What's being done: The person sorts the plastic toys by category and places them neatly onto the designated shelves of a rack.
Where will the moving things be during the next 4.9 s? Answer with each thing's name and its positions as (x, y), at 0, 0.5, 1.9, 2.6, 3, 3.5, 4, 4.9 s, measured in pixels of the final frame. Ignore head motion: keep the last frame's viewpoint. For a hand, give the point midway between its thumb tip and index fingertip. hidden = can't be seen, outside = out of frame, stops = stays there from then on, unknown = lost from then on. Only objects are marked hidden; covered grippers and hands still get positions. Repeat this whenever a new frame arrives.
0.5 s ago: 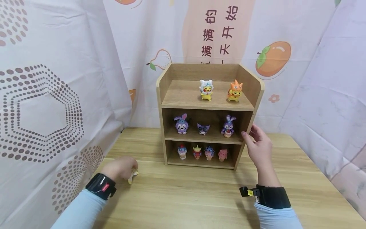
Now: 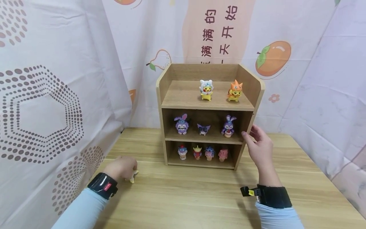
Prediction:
white and yellow Pikachu figurine: (133, 176) (141, 167) (166, 130) (177, 112) (180, 101) (182, 93) (183, 90) (185, 88)
left hand: (132, 177) (143, 171) (171, 131) (182, 110) (186, 100) (189, 93) (189, 89) (190, 85)

